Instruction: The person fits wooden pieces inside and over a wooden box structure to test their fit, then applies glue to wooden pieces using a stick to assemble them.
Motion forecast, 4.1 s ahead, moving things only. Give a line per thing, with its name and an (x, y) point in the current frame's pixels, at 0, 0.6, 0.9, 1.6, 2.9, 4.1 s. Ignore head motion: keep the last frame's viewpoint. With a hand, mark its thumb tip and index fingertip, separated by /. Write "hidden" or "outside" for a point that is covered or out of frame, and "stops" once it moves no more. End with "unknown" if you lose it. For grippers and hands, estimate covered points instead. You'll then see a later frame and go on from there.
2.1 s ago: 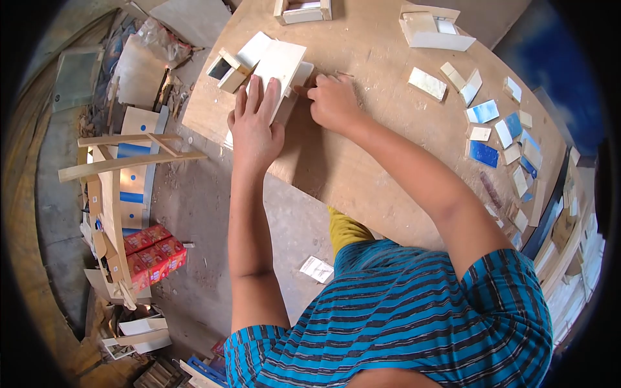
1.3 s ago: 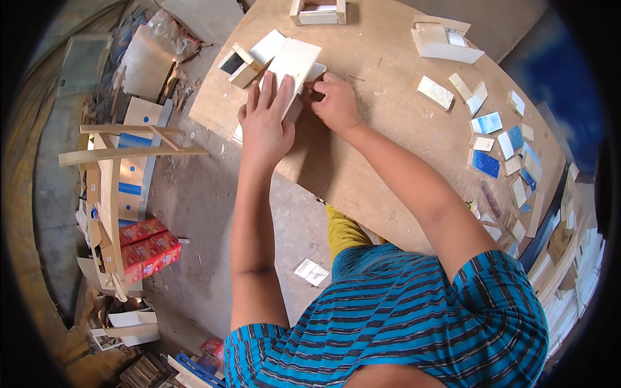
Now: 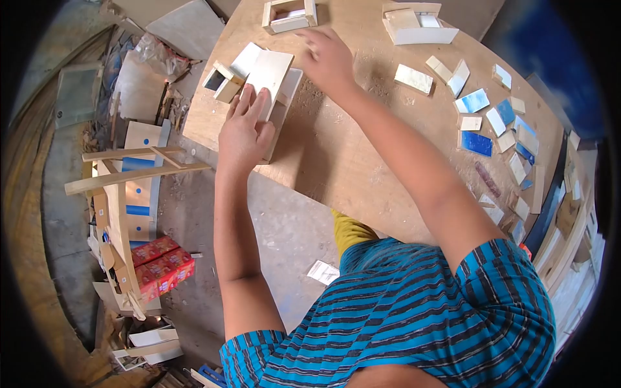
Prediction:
left hand: (261, 125)/(264, 91) (268, 130)/(265, 89) (269, 131)/(266, 90) (261, 129)/(267, 91) (267, 51)/(241, 49) (285, 192)/(275, 175)
right hand: (305, 52)/(297, 34) (243, 68)/(234, 64) (243, 68)/(232, 65) (248, 70)/(237, 66) (371, 8)/outside (534, 209)/(536, 200)

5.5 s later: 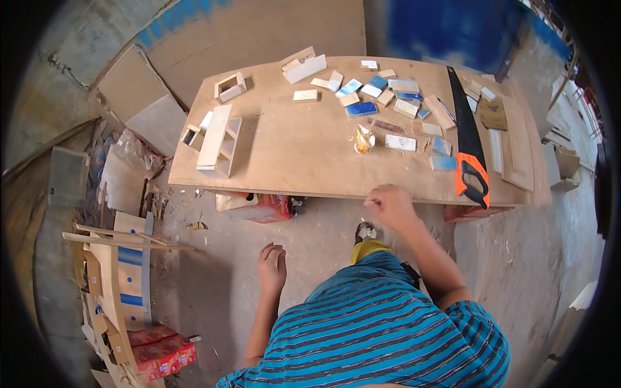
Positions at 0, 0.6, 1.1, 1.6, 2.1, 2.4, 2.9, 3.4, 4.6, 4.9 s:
small plain rectangular wood piece: (405, 86) (405, 86) (422, 82) stops
left hand: (283, 253)/(283, 251) (251, 208)/(249, 215) (265, 195)/(265, 196) (220, 160)/(218, 165) (207, 148)/(204, 151) (207, 146)/(209, 152) (220, 177)/(206, 154) (221, 181)/(213, 168) (209, 177)/(204, 163) (214, 182)/(209, 171)
right hand: (369, 203)/(373, 203) (419, 103)/(424, 99) (422, 89)/(428, 80) (441, 88)/(446, 78) (478, 98)/(480, 89) (438, 104)/(439, 95) (293, 148)/(292, 138) (269, 158)/(268, 152) (437, 104)/(435, 101) (409, 72)/(406, 68)

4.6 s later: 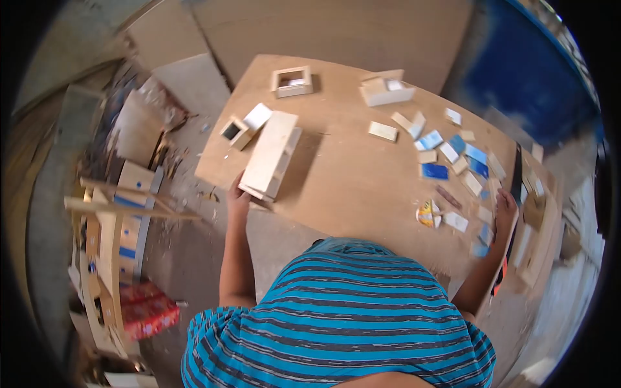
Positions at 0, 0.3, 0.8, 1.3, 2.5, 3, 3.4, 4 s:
square white wooden panel: (254, 193) (254, 192) (255, 192) (252, 193) (236, 198) (250, 195) (245, 196) (276, 200)
left hand: (250, 191)/(246, 171) (255, 198)/(250, 183) (270, 202)/(236, 183) (268, 200)/(234, 184) (249, 207)/(235, 189) (265, 205)/(240, 186) (257, 206)/(240, 188) (242, 200)/(277, 173)
right hand: (500, 196)/(500, 191) (496, 163)/(495, 155) (432, 146)/(427, 138) (405, 157)/(402, 149) (395, 163)/(394, 157) (403, 168)/(401, 163) (402, 171)/(401, 164) (317, 220)/(302, 199)

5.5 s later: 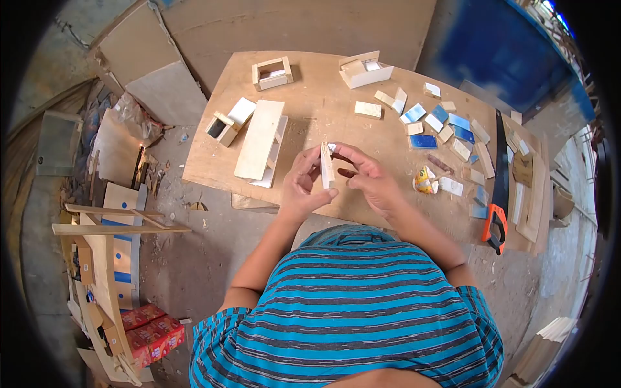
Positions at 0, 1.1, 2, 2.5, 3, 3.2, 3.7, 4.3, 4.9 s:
square white wooden panel: (327, 166) (333, 168) (337, 178) (337, 182) (332, 178) stops
small yellow glue cup: (425, 181) (425, 181) (425, 181) (425, 181) (425, 181) (426, 185) (407, 183) (382, 187) (398, 189)
thin wooden glue stick: (434, 178) (434, 178) (434, 178) (437, 180) (439, 181) (437, 183) (416, 171) (402, 174) (421, 179)
left hand: (335, 191)/(321, 143) (338, 187)/(329, 150) (339, 193)/(327, 164) (337, 198)/(333, 165) (417, 209)/(422, 161) (426, 200)/(429, 170) (407, 193)/(406, 169) (388, 195)/(382, 175) (404, 201)/(401, 178)
right hand: (352, 187)/(331, 149) (369, 173)/(345, 145) (360, 185)/(341, 167) (436, 169)/(436, 148) (441, 180)/(442, 178) (440, 183)/(439, 180) (425, 161)/(419, 163) (422, 159)/(414, 165) (440, 165)/(432, 163)

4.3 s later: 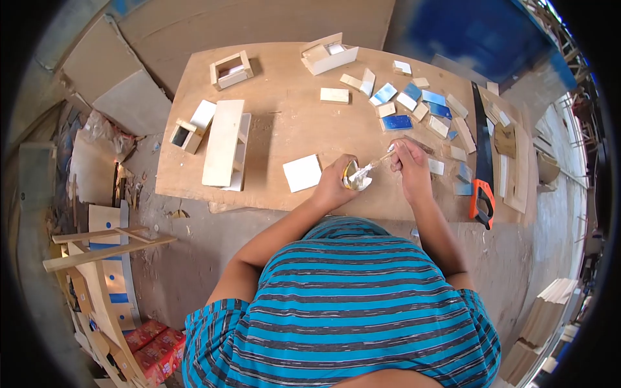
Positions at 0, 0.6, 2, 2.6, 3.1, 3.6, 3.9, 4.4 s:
square white wooden panel: (303, 173) (303, 173) (313, 162) (324, 175) (328, 180) (313, 154) (302, 167) (309, 158)
small yellow glue cup: (356, 177) (374, 176) (367, 170) stops
thin wooden glue stick: (376, 162) (399, 163) (351, 160) (363, 160) (366, 148) (376, 127) (393, 149) (356, 183)
left hand: (364, 184)/(355, 165) (382, 188)/(376, 164) (322, 184)/(282, 123) (327, 201)/(300, 126) (330, 205)/(307, 131) (326, 174)/(287, 123) (298, 160)/(303, 149) (299, 159)/(307, 155)
right hand: (396, 144)/(388, 150) (417, 147)/(408, 146) (378, 156)/(367, 151) (391, 155)/(381, 150) (396, 147)/(387, 142) (406, 138)/(398, 129) (419, 153)/(415, 143) (389, 178)/(380, 154)

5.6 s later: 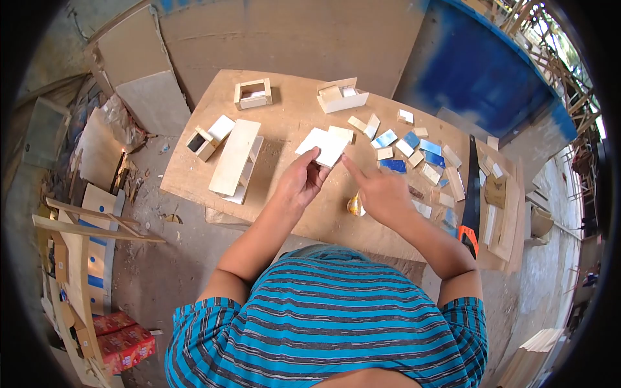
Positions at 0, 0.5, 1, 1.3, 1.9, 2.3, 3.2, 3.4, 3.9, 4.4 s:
square white wooden panel: (322, 146) (311, 173) (322, 177) (323, 176) (323, 176) (323, 176) (350, 174) (352, 171) (352, 171) (357, 180)
small yellow glue cup: (356, 206) (356, 206) (356, 206) (360, 206) (367, 208) (367, 203) stops
thin wooden glue stick: hidden (381, 203) (380, 205) (379, 206) (379, 208) (389, 203) (376, 189) (373, 192) (377, 190) (382, 183)
left hand: (314, 147)/(323, 146) (307, 171)/(310, 168) (319, 186)/(303, 165) (354, 220)/(357, 182) (363, 214)/(364, 195) (359, 215)/(364, 186) (342, 192)/(349, 136) (344, 190)/(350, 133) (344, 191)/(352, 133) (346, 197)/(362, 144)
right hand: (367, 189)/(347, 159) (397, 206)/(395, 199) (377, 210)/(373, 204) (376, 212)/(373, 205) (390, 210)/(387, 206) (409, 203)/(404, 200) (394, 196)/(391, 190) (399, 192)/(393, 191) (402, 189)/(397, 191) (405, 184)/(399, 186)

